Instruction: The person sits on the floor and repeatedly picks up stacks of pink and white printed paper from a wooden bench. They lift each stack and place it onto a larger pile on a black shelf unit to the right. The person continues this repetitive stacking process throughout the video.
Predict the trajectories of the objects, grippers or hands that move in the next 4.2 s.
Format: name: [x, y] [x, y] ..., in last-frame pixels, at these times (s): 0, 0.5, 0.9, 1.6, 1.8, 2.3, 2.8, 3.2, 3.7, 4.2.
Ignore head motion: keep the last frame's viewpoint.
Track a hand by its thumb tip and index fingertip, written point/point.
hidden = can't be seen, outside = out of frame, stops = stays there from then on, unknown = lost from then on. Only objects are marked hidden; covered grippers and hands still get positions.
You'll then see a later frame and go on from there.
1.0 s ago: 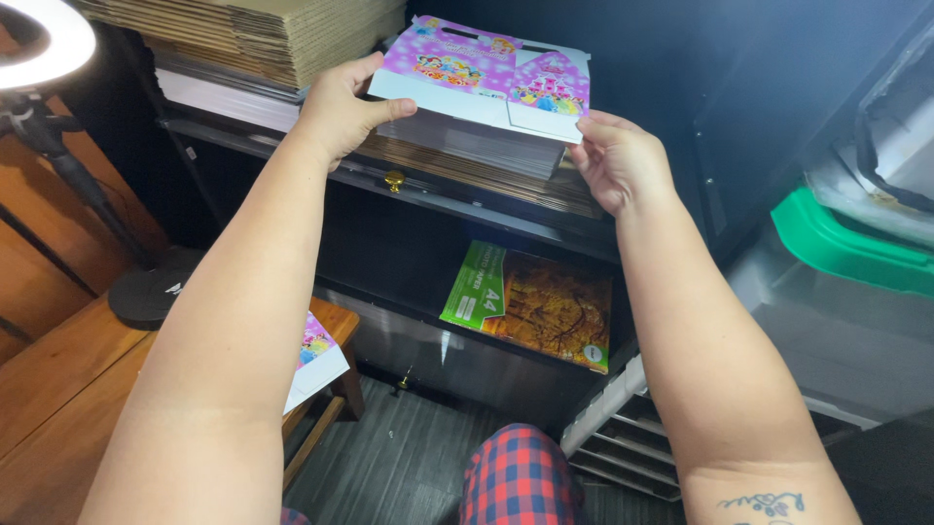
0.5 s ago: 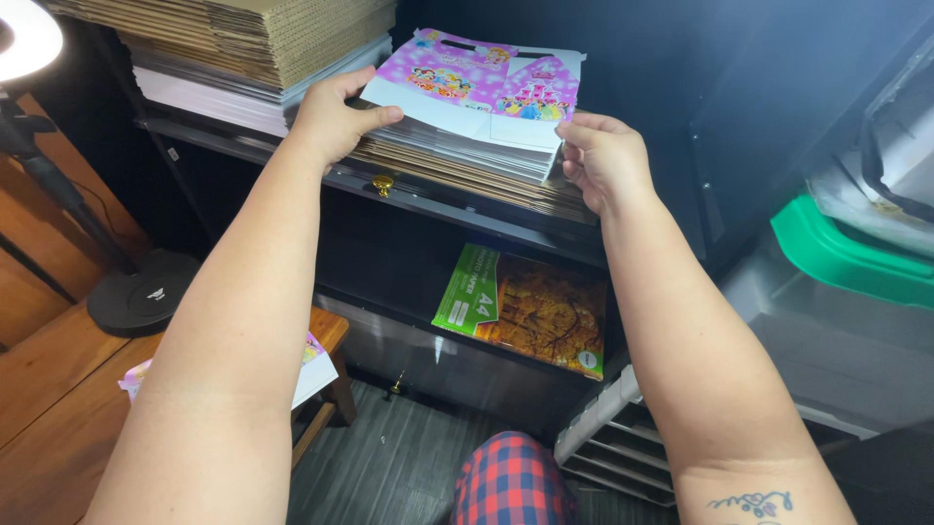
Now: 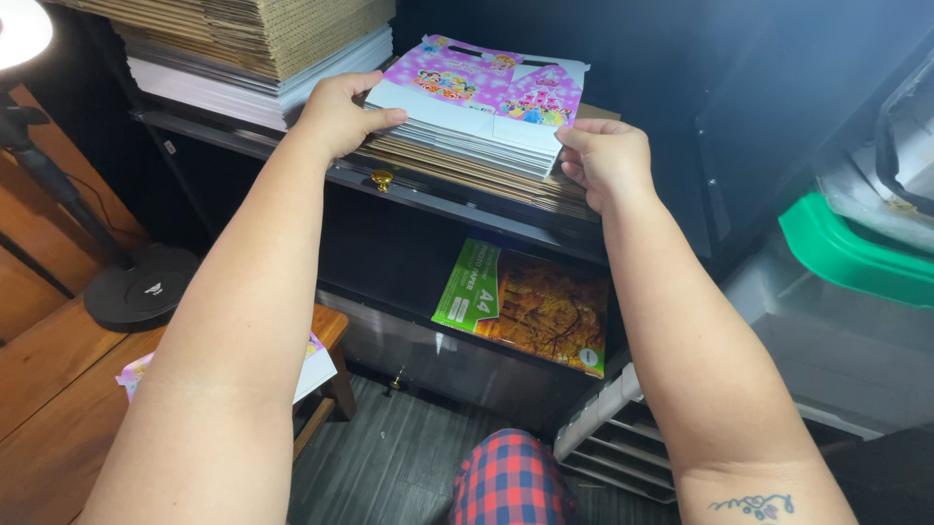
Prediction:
pink and white printed flat paper box: [311, 360] [311, 360] [311, 360] [311, 360] [311, 360] [173, 398] [170, 401] [166, 401] [160, 404] [149, 401]
left hand: [404, 118]/[379, 74] [407, 119]/[381, 82] [373, 103]/[353, 75] [101, 410]/[97, 403] [131, 455]/[122, 452] [160, 469]/[135, 462] [162, 460]/[144, 454] [139, 459]/[126, 451] [136, 461]/[117, 442] [127, 460]/[110, 436]
right hand: [559, 127]/[566, 126] [557, 133]/[567, 135] [600, 100]/[611, 94] [324, 331]/[322, 316] [294, 384]/[295, 363] [302, 377]/[319, 348] [306, 382]/[317, 360] stops

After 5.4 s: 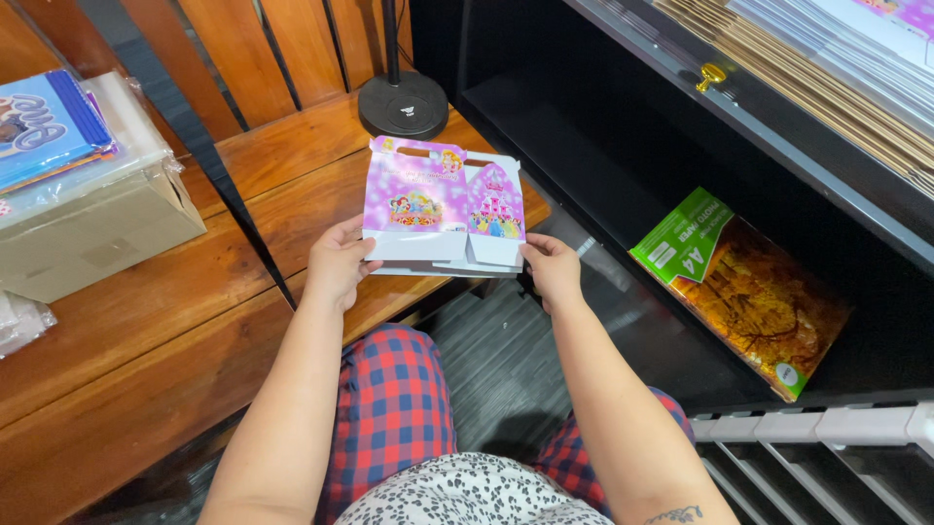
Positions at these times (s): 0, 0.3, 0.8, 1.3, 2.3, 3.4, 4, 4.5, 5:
pink and white printed flat paper box: [442, 207] [446, 205] [463, 174] [776, 28] outside outside outside outside hidden
left hand: [374, 239]/[365, 217] [373, 239]/[365, 216] [357, 210]/[350, 186] [519, 80]/[530, 25] outside outside outside [467, 166]/[465, 149] [377, 246]/[369, 234]
right hand: [519, 245]/[524, 236] [526, 239]/[527, 231] [553, 219]/[558, 205] [859, 164]/[870, 141] outside outside outside [738, 171]/[754, 165] [542, 268]/[541, 264]

